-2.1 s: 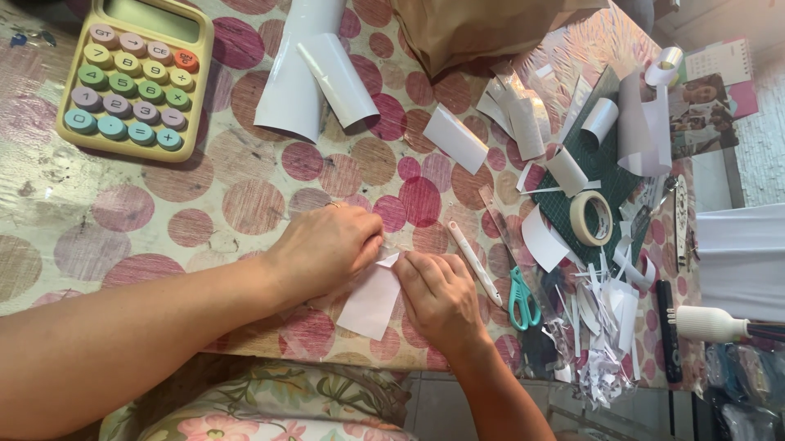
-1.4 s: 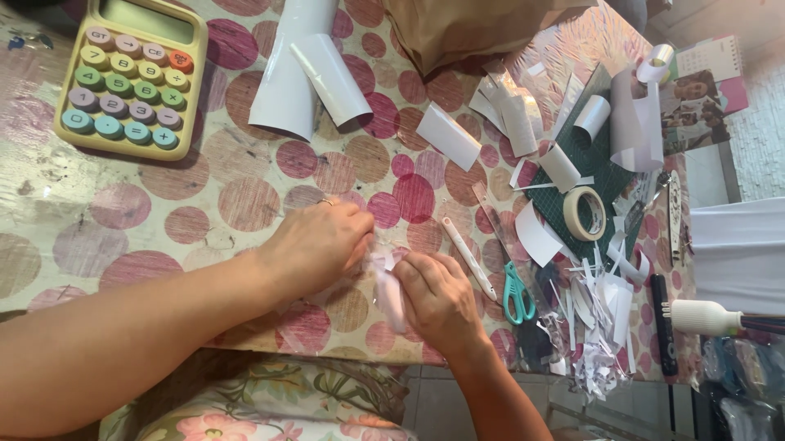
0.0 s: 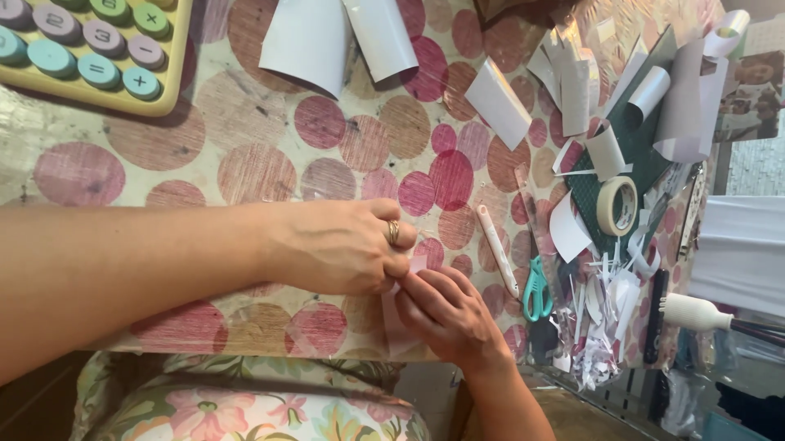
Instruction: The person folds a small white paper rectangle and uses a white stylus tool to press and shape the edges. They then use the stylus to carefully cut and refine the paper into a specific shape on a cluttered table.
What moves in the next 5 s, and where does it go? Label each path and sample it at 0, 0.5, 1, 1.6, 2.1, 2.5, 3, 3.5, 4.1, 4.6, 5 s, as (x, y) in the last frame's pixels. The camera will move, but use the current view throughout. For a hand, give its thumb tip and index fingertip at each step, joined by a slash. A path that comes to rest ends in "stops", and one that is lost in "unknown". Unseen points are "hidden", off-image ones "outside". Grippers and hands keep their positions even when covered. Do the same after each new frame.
left hand: (384, 288)/(355, 281) (381, 278)/(368, 277) (383, 279)/(366, 276) (387, 281)/(369, 276) (385, 282)/(371, 276) (382, 288)/(374, 282) (382, 282)/(367, 283) (380, 284)/(363, 282) (376, 283)/(369, 283) (400, 297)/(377, 291) (385, 284)/(371, 277)
right hand: (410, 299)/(401, 294) (413, 299)/(409, 288) (410, 297)/(410, 288) (412, 306)/(418, 294) (438, 303)/(420, 284) (418, 311)/(401, 297) (421, 310)/(415, 294) (427, 311)/(418, 294) (418, 318)/(418, 301) (410, 318)/(406, 304) (419, 321)/(404, 308)

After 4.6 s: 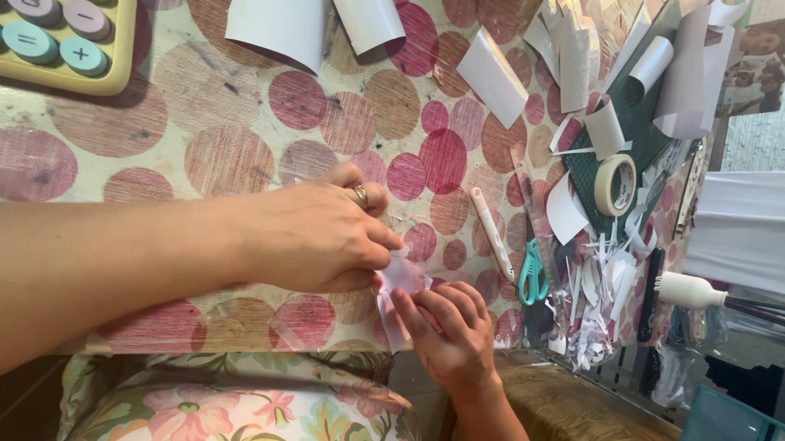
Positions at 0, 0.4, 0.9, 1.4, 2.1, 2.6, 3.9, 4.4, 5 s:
small white paper piece: (396, 295) (394, 296) (395, 298) (396, 299) (404, 304) (399, 297) (406, 311) (410, 307) (418, 304)
left hand: (388, 288)/(365, 281) (374, 274)/(359, 266) (375, 274)/(363, 267) (364, 274)/(358, 263) (374, 270)/(361, 274) (368, 287)/(379, 264) (390, 302)/(406, 297) (396, 288)/(388, 279) (392, 287)/(393, 279)
right hand: (401, 308)/(397, 294) (410, 312)/(394, 299) (417, 311)/(402, 299) (416, 310)/(408, 301) (420, 301)/(442, 303) (416, 310)/(427, 306) (409, 318)/(428, 281) (447, 304)/(454, 272) (503, 259)/(515, 236)

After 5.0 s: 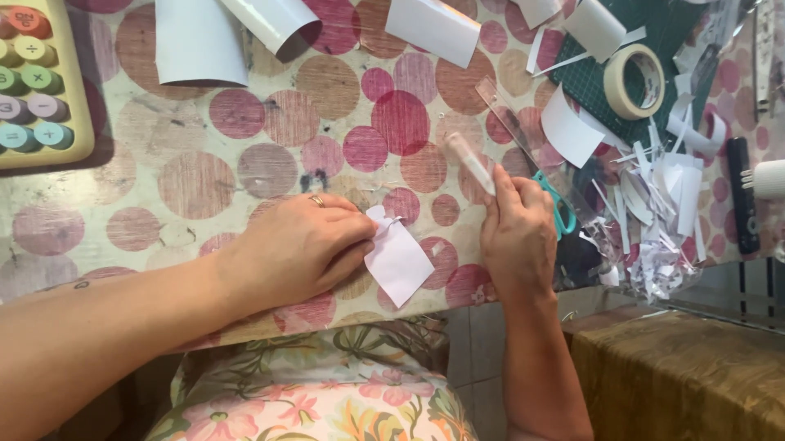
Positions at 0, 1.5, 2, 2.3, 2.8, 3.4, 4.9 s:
white hooked stylus tool: (480, 174) (458, 296) (492, 278) (404, 290) (429, 295) (425, 298) (466, 308)
right hand: (494, 195)/(500, 167) (399, 274)/(408, 268) (436, 267)/(448, 262) (383, 253)/(379, 230) (415, 260)/(404, 254) (403, 257)/(400, 252) (402, 281)/(413, 272)

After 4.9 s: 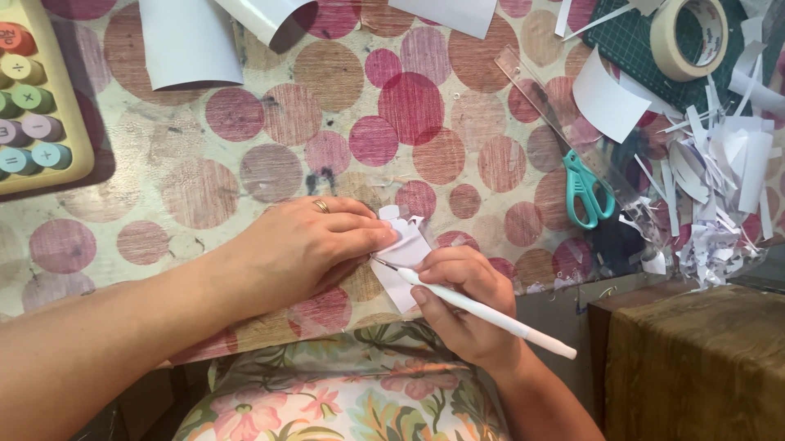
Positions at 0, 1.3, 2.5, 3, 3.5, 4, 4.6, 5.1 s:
white hooked stylus tool: (488, 314) (457, 313) (431, 303) (430, 303) (432, 304) (445, 307) (457, 310) (457, 320)
left hand: (370, 256)/(391, 240) (367, 255)/(394, 240) (366, 260)/(376, 256) (360, 262)/(372, 254) (356, 264)/(370, 258) stops
right hand: (417, 289)/(427, 280) (431, 262)/(417, 251) (409, 259)/(398, 256) (407, 259)/(396, 256) (411, 262)/(398, 257) (421, 263)/(411, 260) (433, 267)/(426, 265) (441, 276)/(426, 272)

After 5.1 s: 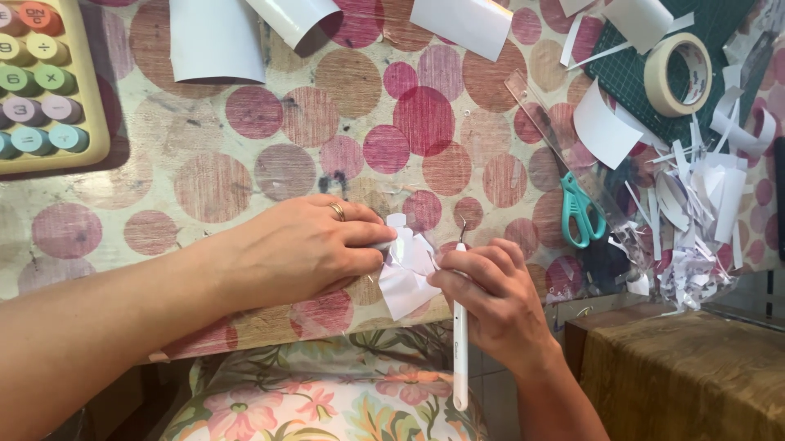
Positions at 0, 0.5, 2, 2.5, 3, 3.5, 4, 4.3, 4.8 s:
small white paper piece: (407, 269) (408, 269) (406, 273) (401, 272) (402, 269) (406, 254) (404, 258) stops
white hooked stylus tool: (460, 326) (464, 332) (467, 341) (458, 345) (458, 334) (465, 317) (495, 293) (519, 266) (518, 251)
left hand: (362, 268)/(371, 264) (362, 269)/(369, 264) (394, 284)/(403, 240) (382, 286)/(410, 230) (380, 277)/(405, 253) (379, 268)/(416, 254) (354, 280)/(409, 264) (353, 276)/(408, 258) (339, 276)/(410, 249)
right hand: (446, 282)/(431, 278) (449, 288)/(436, 283) (447, 295)/(435, 287) (437, 295)/(425, 290) (438, 283)/(428, 278) (434, 268)/(427, 266) (462, 275)/(465, 251) (455, 245)/(473, 236) (446, 243)/(466, 240)

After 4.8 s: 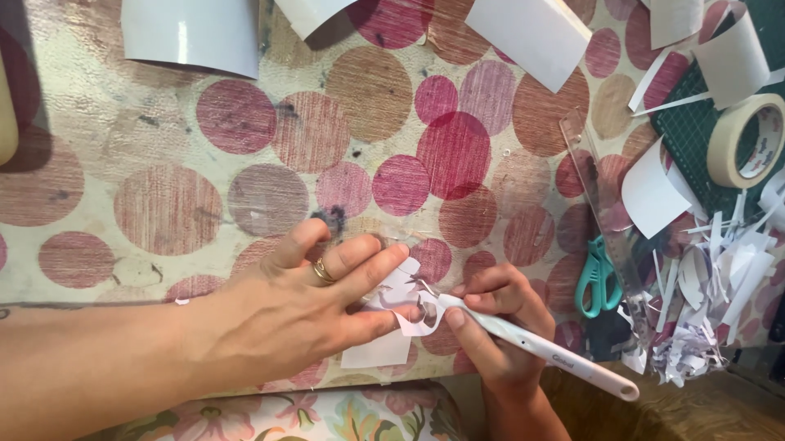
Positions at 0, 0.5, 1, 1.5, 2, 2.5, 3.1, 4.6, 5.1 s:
small white paper piece: (392, 311) (398, 314) (403, 316) (406, 315) (407, 318) (407, 315) (401, 319) (393, 318) (394, 320)
white hooked stylus tool: (534, 344) (551, 348) (560, 364) (489, 374) (500, 387) (556, 387) (533, 381) (527, 365) (537, 364)
left hand: (318, 321)/(407, 311) (365, 338)/(374, 337) (349, 325)/(398, 337) (332, 329)/(385, 339) (348, 326)/(419, 321) (365, 331)/(426, 342) (340, 328)/(397, 312) (324, 340)/(394, 312) (332, 348)/(396, 317)
right hand: (451, 310)/(474, 311) (473, 315)/(492, 313) (497, 311)/(504, 310) (437, 322)/(437, 307) (434, 377)/(441, 338) (507, 331)/(498, 308) (464, 329)/(472, 322) (442, 326)/(463, 328) (454, 322)/(475, 324)

